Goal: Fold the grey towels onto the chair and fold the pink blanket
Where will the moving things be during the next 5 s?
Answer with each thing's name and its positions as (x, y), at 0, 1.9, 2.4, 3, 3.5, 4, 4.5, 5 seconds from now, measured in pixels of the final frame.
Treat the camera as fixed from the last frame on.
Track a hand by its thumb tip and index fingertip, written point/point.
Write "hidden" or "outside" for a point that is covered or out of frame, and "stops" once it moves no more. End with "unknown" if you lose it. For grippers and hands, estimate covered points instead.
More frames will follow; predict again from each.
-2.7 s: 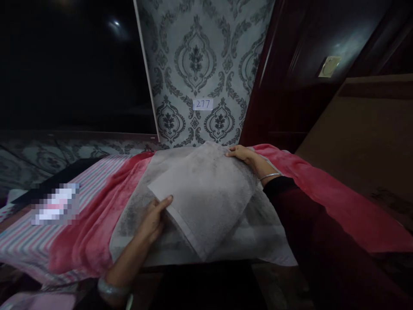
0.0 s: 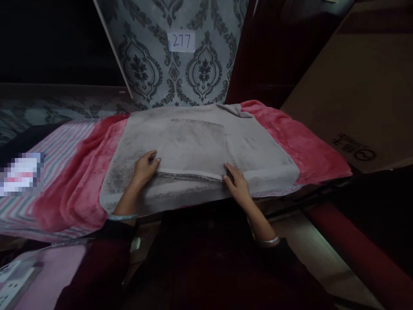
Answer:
small light grey towel: (194, 150) (192, 146) (178, 146) stops
left hand: (158, 159)/(158, 152) (173, 128)/(168, 129) (153, 134)/(148, 132) (154, 155)/(143, 144) (153, 155)/(145, 144) (174, 152)/(169, 140) (171, 133)/(168, 125) (163, 131)/(157, 127)
right hand: (223, 176)/(221, 164) (217, 140)/(217, 140) (204, 137)/(204, 131) (205, 146)/(207, 137) (207, 147)/(210, 138) (187, 147)/(187, 136) (184, 126)/(185, 119) (186, 130)/(188, 125)

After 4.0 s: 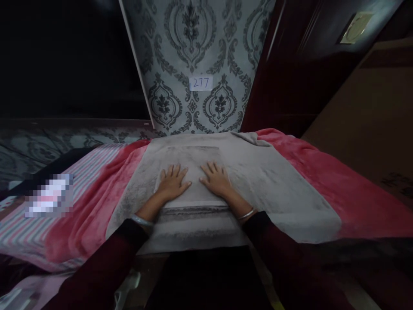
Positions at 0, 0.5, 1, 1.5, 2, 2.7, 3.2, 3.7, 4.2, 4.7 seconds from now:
small light grey towel: (193, 176) (193, 176) (193, 176) (193, 176) (193, 176) (193, 176) (192, 179) (194, 179) (192, 174) (196, 189)
left hand: (188, 181)/(185, 167) (187, 161)/(184, 152) (179, 157)/(175, 152) (190, 169)/(188, 158) (193, 175)/(192, 164) (169, 196)/(170, 185) (166, 195)/(159, 180) (164, 191)/(165, 178) (166, 186)/(166, 178) (173, 214)/(168, 199)
right hand: (201, 176)/(202, 164) (200, 154)/(201, 147) (202, 157)/(204, 151) (194, 156)/(192, 152) (191, 159)/(188, 154) (220, 198)/(217, 186) (210, 213)/(209, 193) (206, 208)/(203, 188) (226, 188)/(210, 178) (235, 220)/(226, 204)

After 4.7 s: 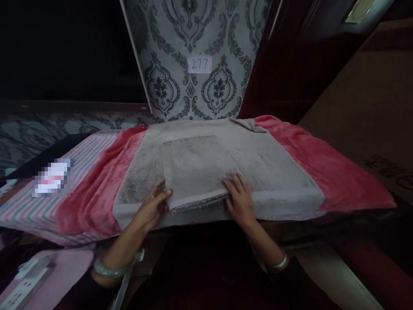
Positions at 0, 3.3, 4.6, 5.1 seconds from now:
small light grey towel: (195, 170) (286, 161) outside outside
left hand: (174, 190)/(168, 179) (289, 120)/(286, 117) outside outside
right hand: (230, 197)/(222, 183) (336, 205)/(334, 201) outside unknown

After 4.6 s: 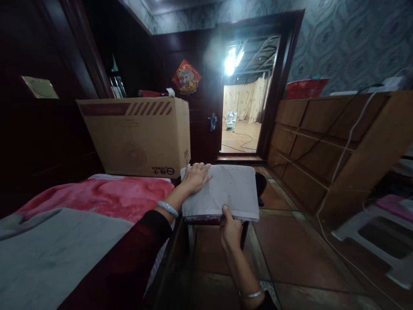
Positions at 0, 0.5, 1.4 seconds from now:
right hand: (222, 206)/(221, 205) (253, 207)/(257, 203) (228, 174)/(228, 162)

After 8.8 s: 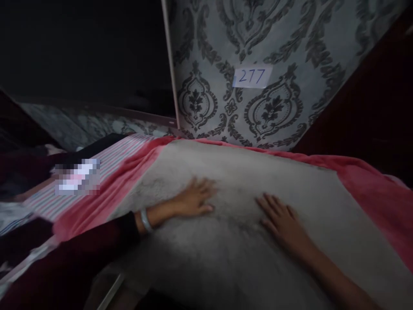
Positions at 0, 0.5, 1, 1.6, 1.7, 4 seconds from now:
large grey plush towel: (239, 207) (239, 207) (234, 205) (235, 211) (233, 210) (233, 229)
left hand: (208, 203)/(212, 185) (142, 188)/(145, 176) (123, 212)/(119, 210) (112, 212)/(110, 211) (120, 206)/(117, 199) (137, 224)/(143, 205)

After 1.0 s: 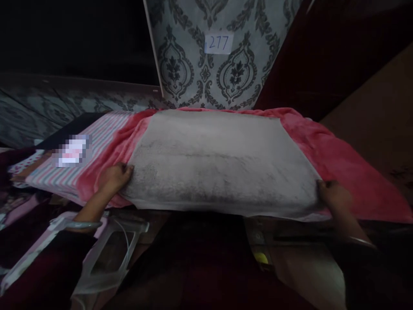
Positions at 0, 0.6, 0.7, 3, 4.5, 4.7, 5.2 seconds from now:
large grey plush towel: (216, 158) (217, 159) (216, 159) (217, 158) (211, 154) (213, 154) (208, 156)
left hand: (132, 167)/(126, 169) (123, 167)/(118, 171) (128, 162)/(122, 160) (149, 168)/(148, 158) (140, 146)/(137, 142) (138, 146)/(138, 143) unknown
right hand: (320, 178)/(325, 186) (325, 183)/(327, 187) (318, 176)/(322, 176) (287, 180)/(287, 169) (298, 157)/(300, 151) (308, 154)/(304, 152) (311, 155)/(304, 152)

